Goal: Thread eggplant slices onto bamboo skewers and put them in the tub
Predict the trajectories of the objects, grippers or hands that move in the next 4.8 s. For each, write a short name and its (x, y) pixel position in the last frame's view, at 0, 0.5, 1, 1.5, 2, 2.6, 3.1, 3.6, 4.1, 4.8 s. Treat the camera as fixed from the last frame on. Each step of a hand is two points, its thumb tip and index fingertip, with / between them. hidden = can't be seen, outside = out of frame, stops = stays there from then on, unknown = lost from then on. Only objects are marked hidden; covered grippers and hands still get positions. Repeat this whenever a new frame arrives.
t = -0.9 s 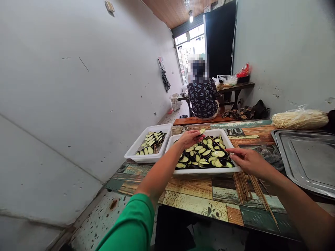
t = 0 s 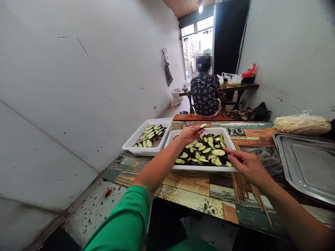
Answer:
bamboo skewer: (217, 144) (218, 143) (218, 143) (218, 142) (220, 142) (227, 142) (221, 140) (218, 144) stops
oval eggplant slice: (203, 126) (206, 127) (207, 128) (208, 127) (214, 133) (231, 143) (227, 145) (224, 148) stops
large oval eggplant slice: hidden hidden hidden hidden hidden (220, 157) (203, 129) stops
left hand: (200, 127)/(200, 127) (202, 128)/(202, 127) (203, 129)/(203, 129) (205, 130)/(205, 129) (212, 136)/(212, 135) (219, 156)/(219, 154) (204, 132)/(203, 127) (202, 129)/(203, 127) stops
right hand: (228, 156)/(222, 150) (229, 154)/(223, 150) (229, 155)/(222, 150) (229, 155)/(222, 152) (229, 154)/(222, 153) (228, 148)/(230, 153) (227, 152)/(227, 156) (226, 155)/(226, 160) stops

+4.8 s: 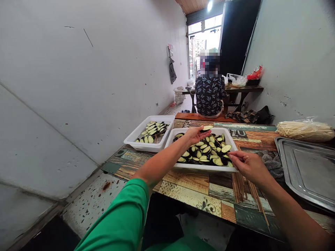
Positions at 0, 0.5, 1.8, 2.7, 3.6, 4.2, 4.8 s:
bamboo skewer: (220, 144) (221, 144) (232, 141) (223, 141) stops
oval eggplant slice: (226, 149) (227, 149) (233, 143) (227, 147) stops
large oval eggplant slice: (207, 128) (210, 129) (231, 136) (223, 141) stops
oval eggplant slice: hidden hidden (211, 141) (205, 132) (208, 131) (207, 128) (208, 128)
left hand: (203, 128)/(204, 127) (206, 128)/(208, 128) (211, 148)/(209, 146) (206, 128)/(205, 129) stops
right hand: (229, 156)/(225, 158) (229, 156)/(226, 160) (234, 150)/(231, 152) (230, 154)/(227, 157) stops

